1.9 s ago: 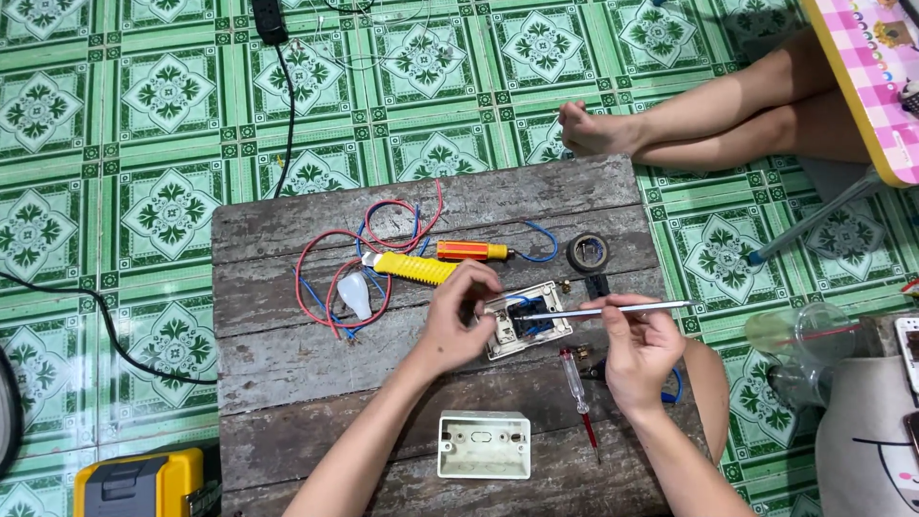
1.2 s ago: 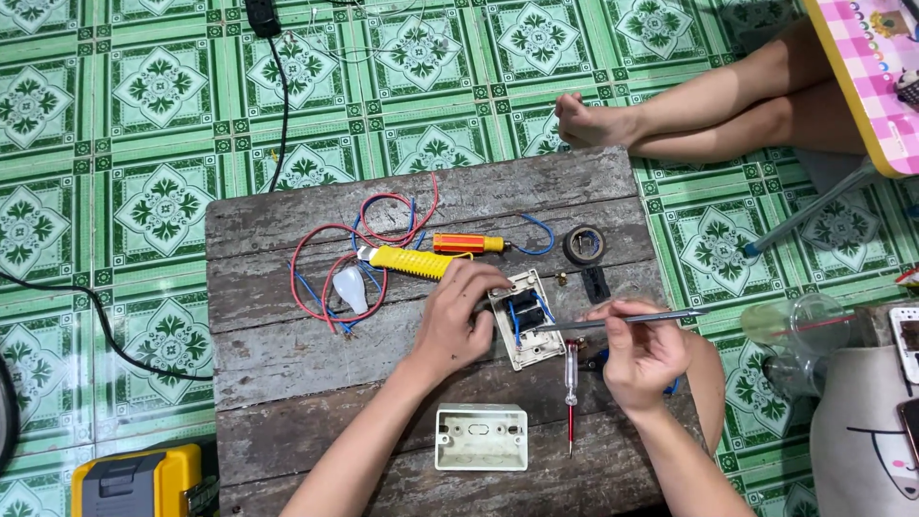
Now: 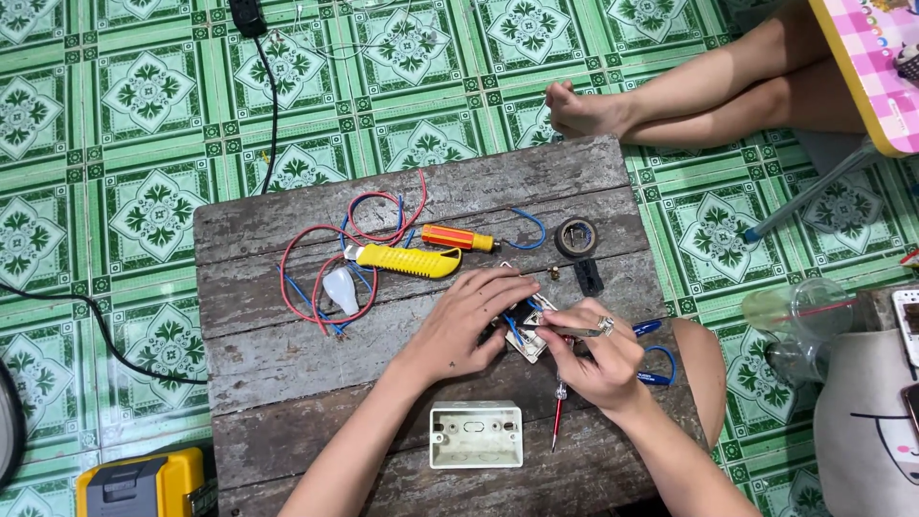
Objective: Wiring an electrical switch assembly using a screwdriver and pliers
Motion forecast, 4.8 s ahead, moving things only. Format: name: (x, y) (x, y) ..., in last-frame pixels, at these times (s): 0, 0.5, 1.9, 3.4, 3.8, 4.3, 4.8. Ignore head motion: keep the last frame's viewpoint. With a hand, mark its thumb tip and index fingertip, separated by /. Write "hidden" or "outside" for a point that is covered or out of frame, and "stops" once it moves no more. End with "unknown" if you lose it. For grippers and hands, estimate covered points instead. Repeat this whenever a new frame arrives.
long metal screwdriver: (570, 330) (570, 326) (596, 323) (593, 321) (593, 325) (623, 310) (582, 325)
left hand: (497, 334)/(538, 291) (504, 334)/(533, 294) (509, 342)/(532, 288) (513, 320)/(499, 311) (512, 323)/(501, 312) (511, 317)/(513, 294) (509, 331)/(533, 290)
right hand: (540, 325)/(540, 318) (547, 325)/(546, 315) (573, 317)/(576, 310) (581, 322)/(585, 315) (579, 325)/(586, 324) (619, 306)/(622, 302) (554, 320)/(563, 316)

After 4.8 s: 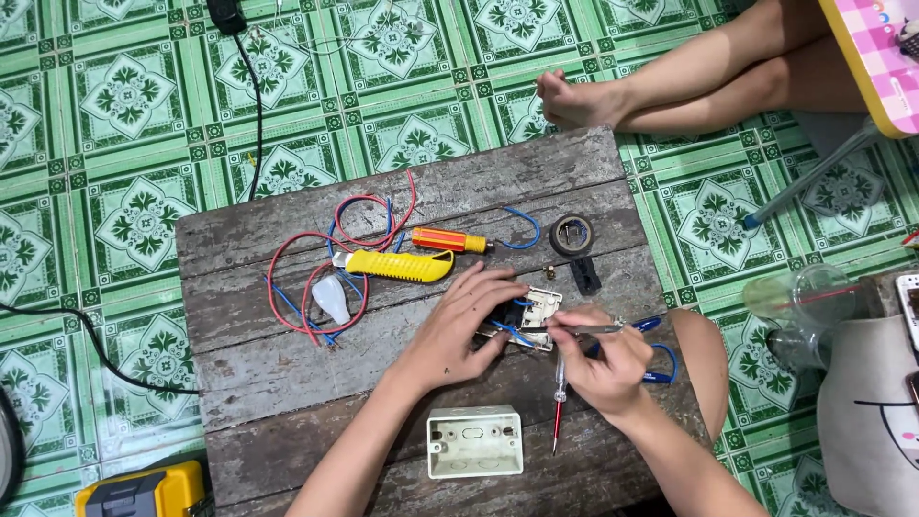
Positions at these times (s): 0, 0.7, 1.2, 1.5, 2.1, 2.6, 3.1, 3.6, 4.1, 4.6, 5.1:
long metal screwdriver: (577, 329) (567, 329) (562, 317) (560, 310) (558, 316) (563, 320) stops
right hand: (548, 324)/(557, 320) (536, 330)/(532, 324) (546, 330)/(533, 317) (544, 328)/(537, 319) (540, 330)/(532, 324) (538, 331)/(528, 321) (530, 337)/(538, 331) (530, 340)/(532, 333) (529, 339)/(528, 337) (528, 342)/(527, 331) (528, 344)/(540, 333)

